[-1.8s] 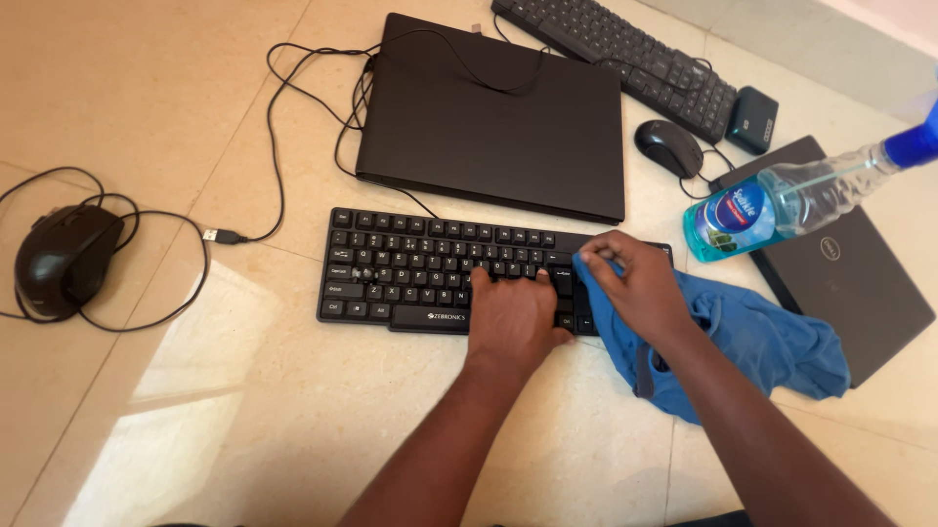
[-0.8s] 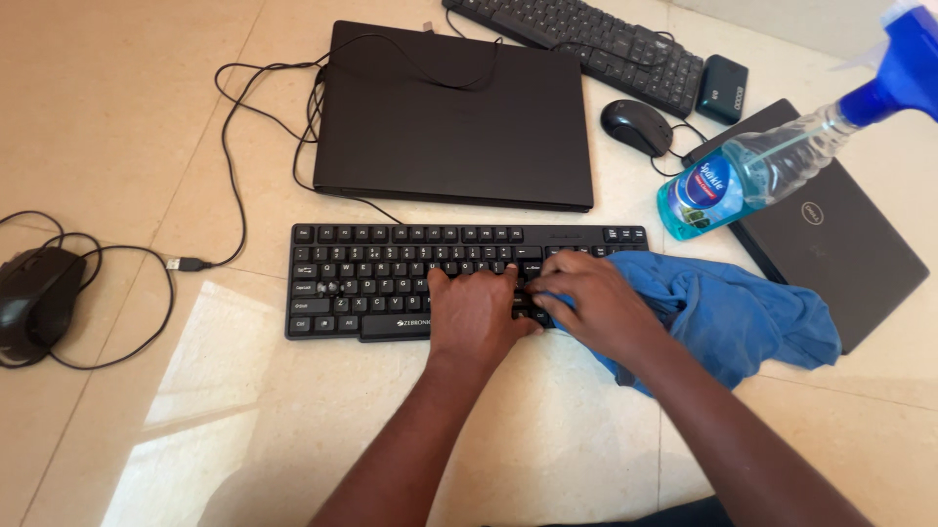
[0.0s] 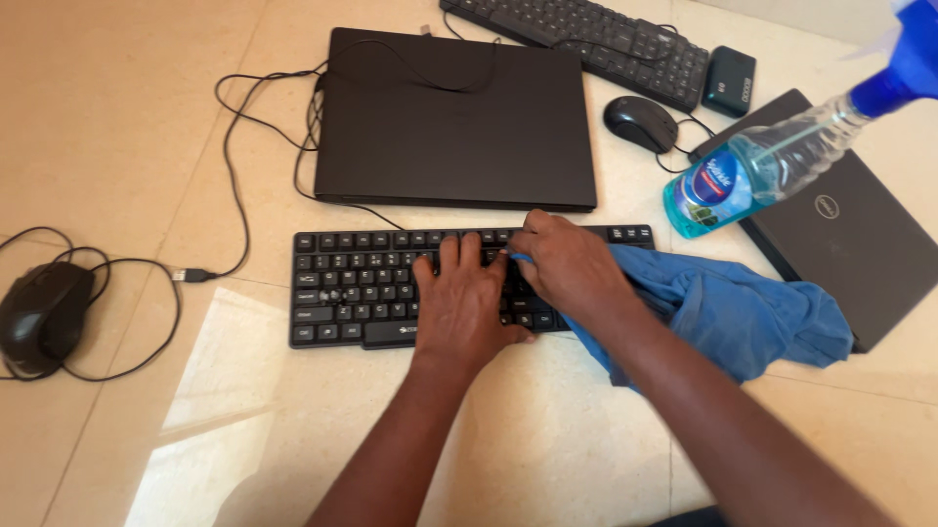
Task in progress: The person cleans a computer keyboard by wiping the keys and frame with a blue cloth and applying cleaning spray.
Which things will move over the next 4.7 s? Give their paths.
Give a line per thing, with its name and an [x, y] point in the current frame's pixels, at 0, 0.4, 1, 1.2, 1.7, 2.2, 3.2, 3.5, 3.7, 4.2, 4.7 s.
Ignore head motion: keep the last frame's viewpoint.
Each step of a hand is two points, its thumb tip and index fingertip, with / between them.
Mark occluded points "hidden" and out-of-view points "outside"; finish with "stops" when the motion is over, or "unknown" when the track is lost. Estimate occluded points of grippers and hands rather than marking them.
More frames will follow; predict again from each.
blue cloth: [708, 312] [685, 318] [687, 317] [690, 324] [694, 312] [698, 315] [624, 319] [522, 327] [523, 331] [516, 340] [501, 342]
black Zebronics keyboard: [473, 285] [470, 285] [470, 285] [469, 284] [469, 284] [470, 285] [491, 295] [486, 294] [479, 297] stops
left hand: [528, 346]/[498, 258] [527, 346]/[497, 255] [528, 347]/[498, 252] [527, 350]/[497, 254] [527, 348]/[497, 253] [486, 354]/[444, 217] [304, 269]/[302, 272] [303, 273]/[298, 275] [304, 275]/[300, 280] [300, 294]/[305, 292] [304, 283]/[290, 267]
right hand: [524, 262]/[514, 249] [539, 258]/[517, 261] [538, 257]/[516, 254] [572, 243]/[552, 236] [569, 264]/[553, 253] [560, 257]/[556, 248] [402, 266]/[389, 259] [335, 278]/[310, 264] [390, 276]/[381, 269] [322, 309]/[322, 300] [343, 303]/[320, 309]

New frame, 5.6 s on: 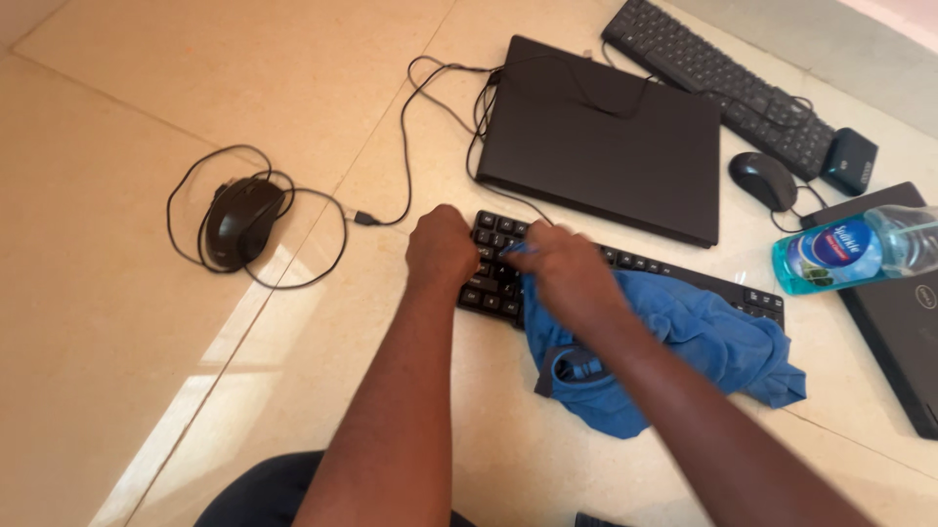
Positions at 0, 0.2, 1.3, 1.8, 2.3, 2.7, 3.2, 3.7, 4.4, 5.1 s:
blue cloth: [663, 340] [668, 339] [672, 344] stops
left hand: [468, 257]/[461, 242] [478, 259]/[466, 240] [505, 269]/[473, 241] [502, 271]/[472, 242] [503, 272]/[473, 243] [502, 274]/[471, 244] [505, 277]/[469, 240] [502, 273]/[469, 239] [497, 270]/[466, 243] [472, 253]/[476, 242]
right hand: [523, 264]/[504, 258] [526, 287]/[505, 278] [534, 275]/[525, 259] [546, 277]/[514, 275] [557, 289]/[534, 282] [559, 277]/[557, 264] [541, 288]/[516, 282] [556, 290]/[536, 285] [549, 290]/[526, 284] [521, 293]/[505, 282]

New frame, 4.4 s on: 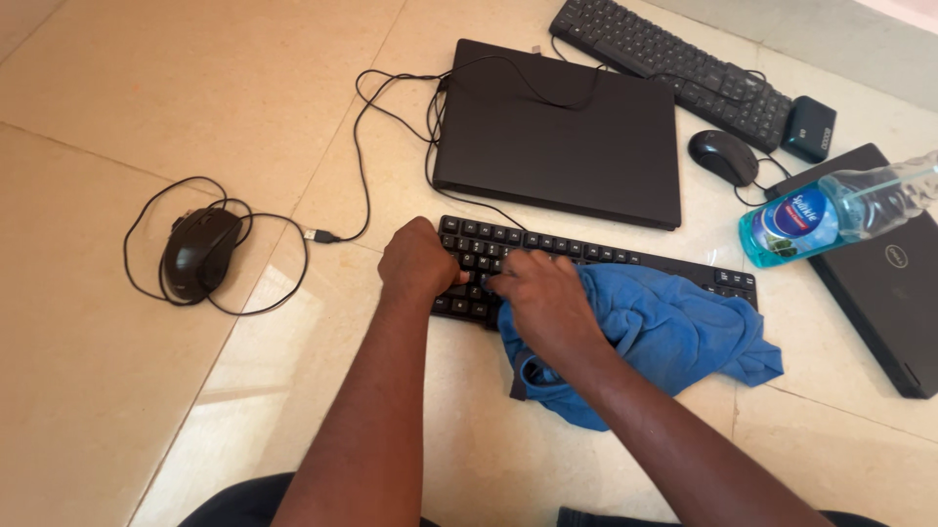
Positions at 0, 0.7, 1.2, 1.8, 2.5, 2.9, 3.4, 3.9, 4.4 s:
blue cloth: [645, 334] [641, 332] [640, 337] [635, 327] [598, 323] [590, 327] [612, 321] [601, 329] [780, 311]
black Zebronics keyboard: [592, 287] [597, 290] [594, 288] [599, 290] [590, 290] [598, 286] [606, 288] [614, 288] [618, 303]
left hand: [466, 276]/[433, 252] [440, 261]/[444, 250] [439, 261]/[442, 250] [428, 259]/[435, 267] [443, 295]/[419, 289] [449, 296]/[418, 276] [452, 285]/[425, 266] [458, 299]/[431, 289] [669, 394]/[627, 287]
right hand: [514, 291]/[492, 287] [487, 296]/[471, 288] [551, 251]/[532, 234] [453, 301]/[442, 290] [461, 237]/[440, 224] [470, 226]/[445, 228] [455, 268]/[443, 267] [591, 231]/[563, 217] [907, 252]/[900, 221]

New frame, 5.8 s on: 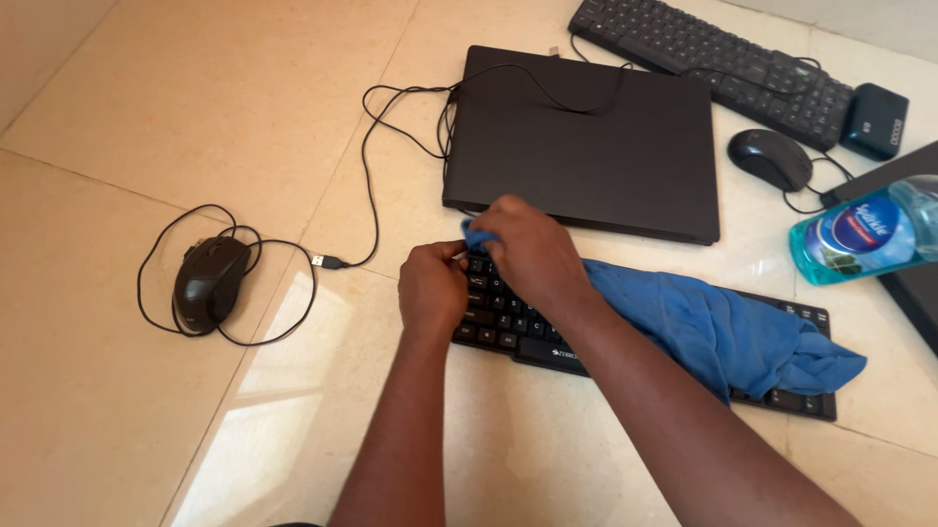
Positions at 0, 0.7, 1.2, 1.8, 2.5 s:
left hand: [460, 258]/[464, 244] [455, 260]/[459, 239] [461, 266]/[459, 257] [463, 271]/[478, 246] [488, 268]/[470, 256]
right hand: [489, 246]/[476, 230] [514, 255]/[517, 243] [511, 262]/[509, 245] [524, 277]/[518, 267] [527, 262]/[502, 261]

